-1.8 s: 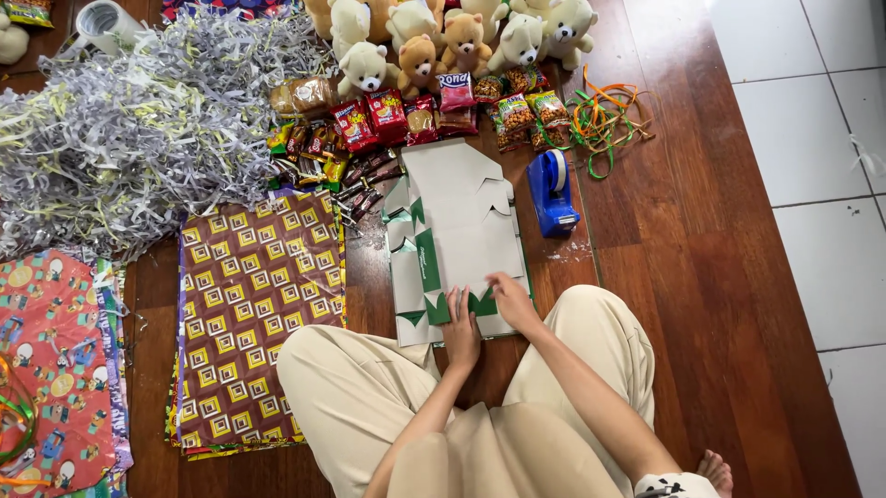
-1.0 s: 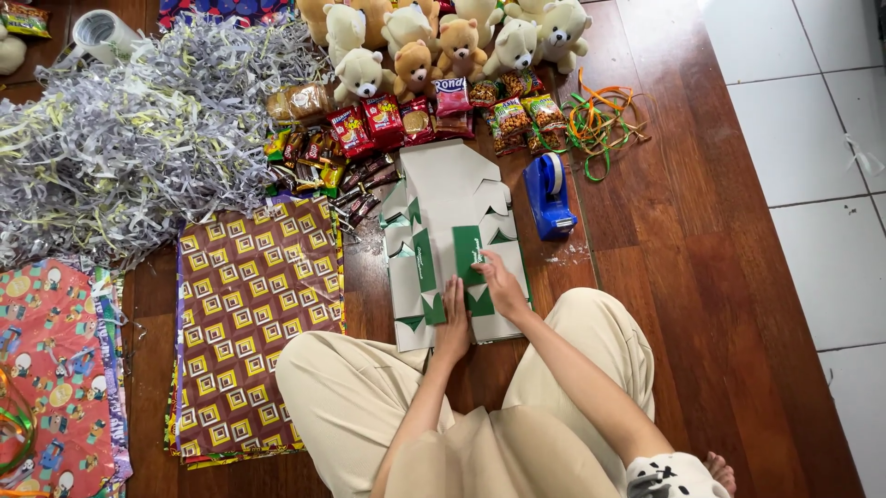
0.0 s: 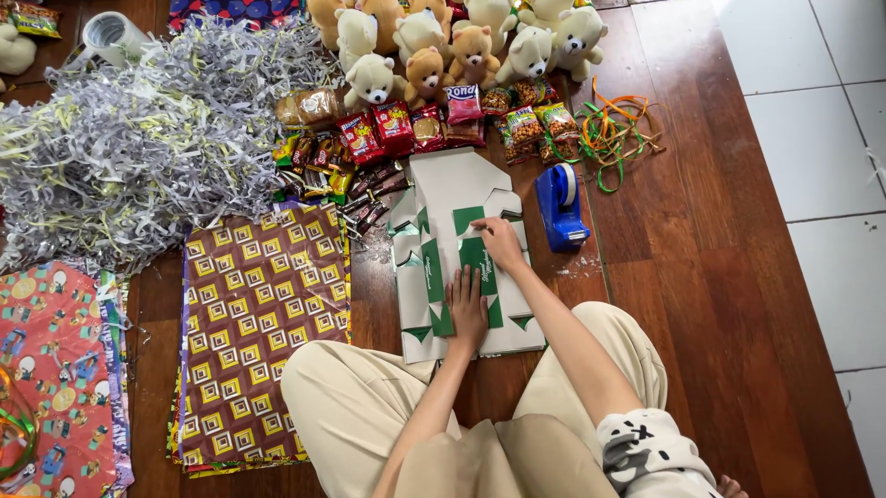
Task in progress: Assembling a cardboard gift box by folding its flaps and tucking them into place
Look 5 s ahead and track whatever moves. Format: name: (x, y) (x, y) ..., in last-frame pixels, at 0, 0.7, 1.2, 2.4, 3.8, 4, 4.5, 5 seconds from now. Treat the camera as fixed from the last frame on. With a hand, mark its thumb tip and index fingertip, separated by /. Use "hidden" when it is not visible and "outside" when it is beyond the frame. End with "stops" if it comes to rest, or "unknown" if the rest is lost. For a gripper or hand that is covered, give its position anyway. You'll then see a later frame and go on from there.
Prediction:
green and white cardboard gift box: (460, 246) (458, 240) (453, 241) (451, 243) (452, 257) (446, 253) (424, 263) (431, 268)
left hand: (485, 294)/(480, 268) (485, 292)/(479, 265) (486, 291)/(478, 266) (495, 265)/(476, 239) (421, 315)/(413, 299) (439, 316)/(424, 299) (466, 337)/(470, 313) (450, 335)/(455, 311)
right hand: (483, 230)/(468, 225) (476, 211)/(516, 190) (476, 217)/(474, 188) (442, 200)/(454, 175) (463, 319)/(492, 277) (489, 310)/(477, 274) (485, 318)/(479, 271) (506, 274)/(487, 266)

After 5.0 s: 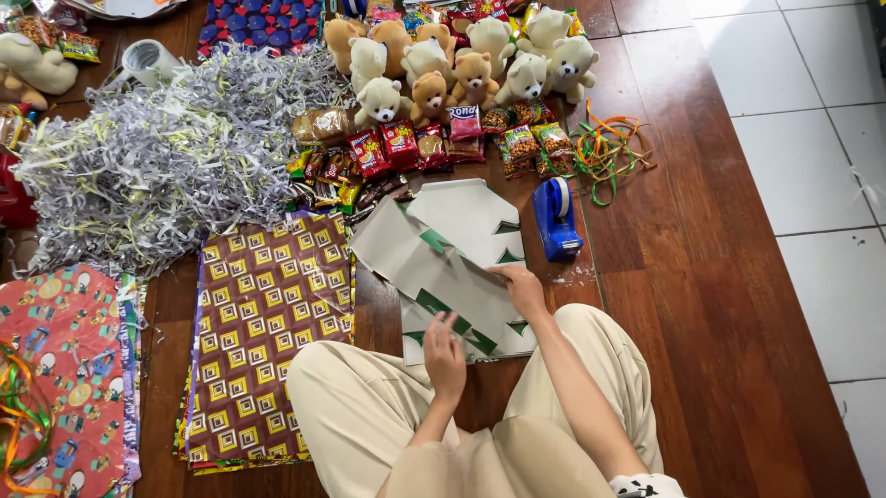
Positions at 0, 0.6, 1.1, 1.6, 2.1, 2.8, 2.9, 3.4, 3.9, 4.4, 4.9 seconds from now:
green and white cardboard gift box: (433, 274) (439, 276) (417, 274) (413, 276) (411, 268) (426, 272) stops
left hand: (451, 337)/(456, 313) (457, 313)/(450, 311) (439, 302)/(436, 303) (424, 308)/(421, 305) (431, 293)/(426, 293) (456, 290)/(456, 282) (457, 290)/(457, 283) (462, 294)/(463, 299) (465, 297)/(463, 306) (467, 298)/(464, 307) (456, 293)/(453, 296)
right hand: (506, 280)/(487, 272) (512, 270)/(493, 264) (504, 268)/(501, 263) (494, 301)/(492, 287) (484, 294)/(484, 292) (476, 289)/(480, 288) (476, 289)/(480, 288) (479, 282)/(485, 283) (478, 285)/(481, 284) (477, 291)/(478, 291) (480, 288)/(484, 286)

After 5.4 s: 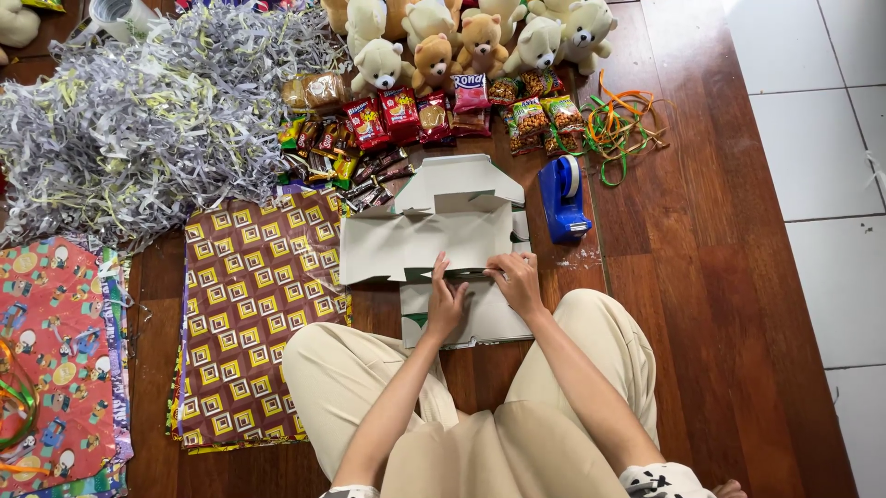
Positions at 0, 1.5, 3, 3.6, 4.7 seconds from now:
left hand: (464, 280)/(447, 259) (465, 266)/(458, 271) stops

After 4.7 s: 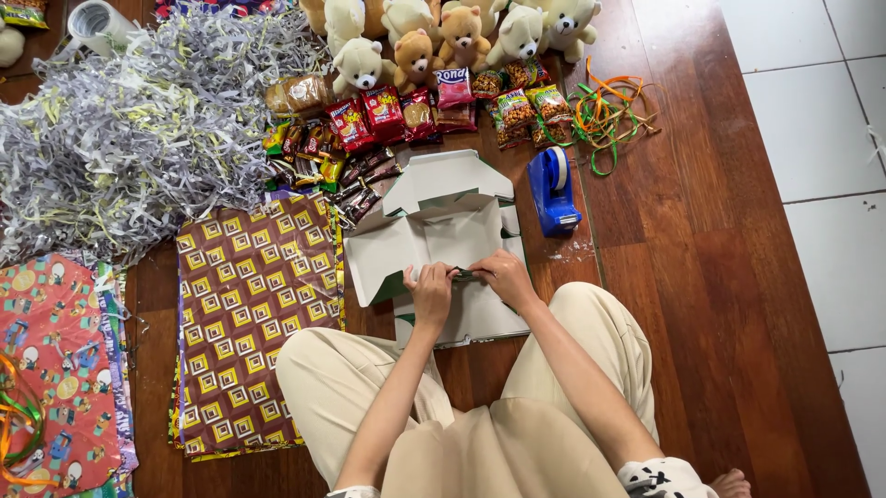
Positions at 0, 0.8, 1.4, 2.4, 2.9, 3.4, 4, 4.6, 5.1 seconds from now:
green and white cardboard gift box: (422, 249) (425, 245) (422, 241) (454, 235) (461, 240) (468, 240) (469, 245) (467, 243) (469, 238)
left hand: (458, 270)/(449, 273) (464, 271)/(461, 275) (474, 281)/(463, 264) (427, 282)/(419, 257) (415, 240)/(430, 223) (482, 302)/(480, 283) (478, 330)/(463, 327) (473, 316)/(468, 290) (461, 303)/(465, 280)
right hand: (473, 271)/(472, 268) (473, 273)/(473, 271) (471, 258)/(477, 246) (502, 260)/(504, 227) (481, 272)/(476, 260) (484, 263)/(492, 263) (485, 263)/(493, 263) (482, 266)/(489, 264) (480, 266)/(485, 264)

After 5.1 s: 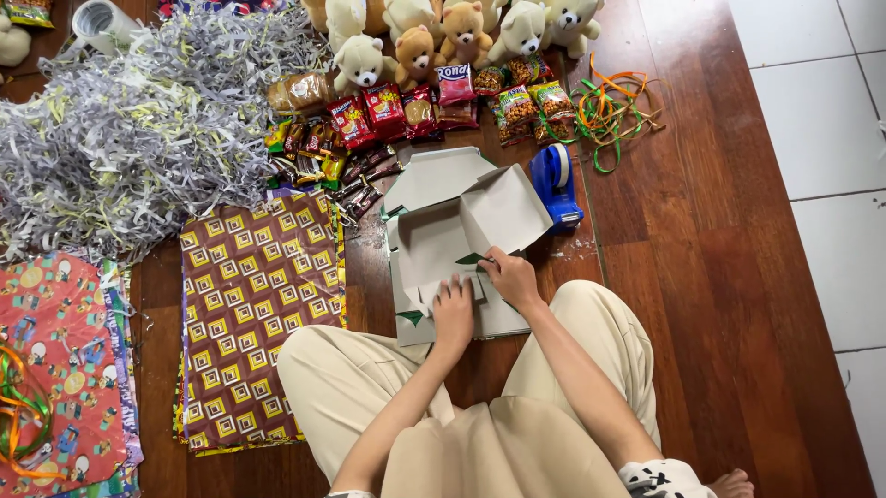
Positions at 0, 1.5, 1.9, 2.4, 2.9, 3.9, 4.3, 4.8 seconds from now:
green and white cardboard gift box: (471, 235) (461, 230) (462, 230) (462, 231) (462, 234) (467, 229) (467, 231) (490, 224)
left hand: (462, 300)/(466, 277) (459, 273)/(454, 277) (460, 272)/(455, 276) (454, 277)/(453, 277) (453, 275)/(453, 276) (461, 269)/(459, 267) (457, 275)/(459, 275) (440, 278)/(434, 272)
right hand: (482, 263)/(486, 261) (475, 263)/(476, 265) (477, 263)/(477, 264) (471, 270)/(473, 269) (470, 275)/(468, 274) (471, 268)/(473, 269) (463, 274)/(463, 262) (475, 261)/(481, 264)

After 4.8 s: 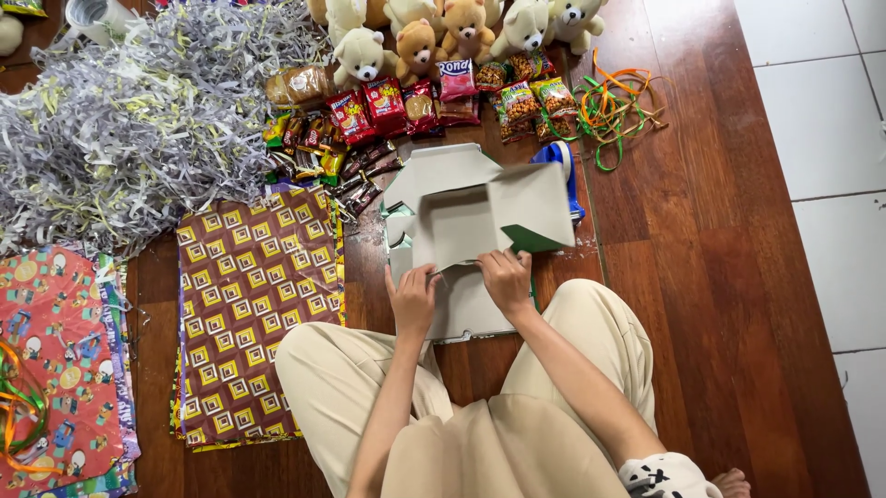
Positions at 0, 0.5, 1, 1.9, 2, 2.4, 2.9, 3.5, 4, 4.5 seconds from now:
green and white cardboard gift box: (490, 220) (488, 220) (482, 227) (475, 229) (473, 229) (472, 228) (472, 229) (477, 231) (478, 231) (465, 224)
left hand: (440, 274)/(433, 268) (413, 271)/(419, 271) (444, 279)/(441, 283) (437, 276)/(437, 278) (440, 276)/(439, 280) (439, 273)/(437, 276) (446, 280)/(441, 284) (452, 275)/(444, 277) (465, 279)/(450, 273) (414, 266)/(409, 256)
right hand: (475, 257)/(481, 261) (480, 253)/(486, 253) (467, 262)/(476, 264) (463, 268)/(470, 268) (463, 268)/(470, 269) (461, 270)/(467, 273) (468, 270)/(467, 276) (469, 271)/(468, 277) (461, 278)/(464, 270) (477, 266)/(478, 275)

